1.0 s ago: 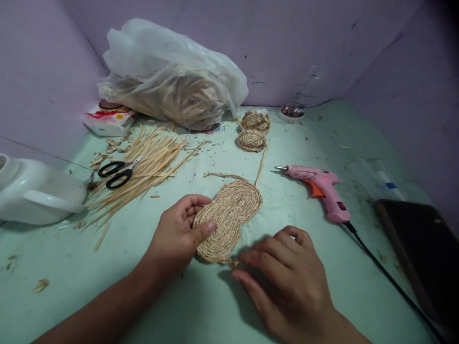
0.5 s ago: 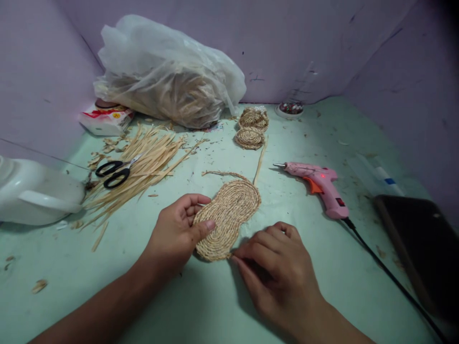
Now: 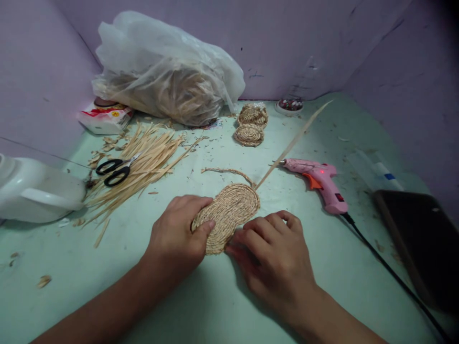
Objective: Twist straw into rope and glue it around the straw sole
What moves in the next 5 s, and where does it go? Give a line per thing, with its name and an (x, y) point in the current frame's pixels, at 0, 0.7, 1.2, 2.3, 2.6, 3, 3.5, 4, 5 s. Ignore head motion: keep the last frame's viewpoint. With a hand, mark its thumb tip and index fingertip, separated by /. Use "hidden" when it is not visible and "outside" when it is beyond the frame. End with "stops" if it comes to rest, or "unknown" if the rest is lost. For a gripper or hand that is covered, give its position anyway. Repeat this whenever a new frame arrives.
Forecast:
woven straw sole: (225, 217) (225, 217) (226, 218) (229, 214) (237, 221) (240, 219) (246, 229) (253, 244) (253, 254)
long flat straw strip: (293, 143) (294, 170) stops
left hand: (210, 220)/(211, 202) (210, 249)/(214, 249) (205, 245)/(213, 225) (210, 230)/(201, 212) (210, 241)/(202, 238) (210, 238)/(197, 236) (213, 242)/(213, 241) (209, 245)/(218, 253) (201, 258)/(221, 259)
right hand: (234, 242)/(236, 247) (245, 226)/(240, 209) (244, 228)/(243, 213) (248, 219)/(253, 187) (255, 217)/(263, 179) (259, 217)/(265, 186) (268, 228)/(275, 211) (286, 252)/(282, 252) (284, 266)/(282, 267)

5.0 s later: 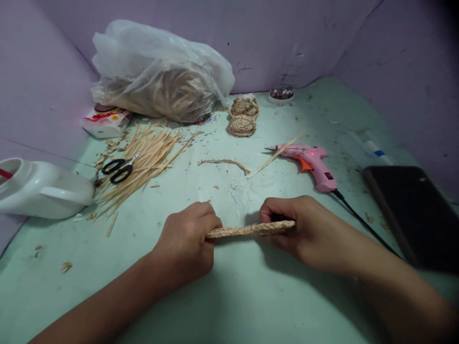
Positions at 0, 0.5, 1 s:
woven straw sole: (247, 230) (244, 230) (220, 228)
left hand: (202, 238)/(220, 239) (197, 238)/(214, 239) (189, 235)/(189, 243)
right hand: (276, 238)/(272, 237) (271, 240)/(267, 238) (244, 236)/(237, 222)

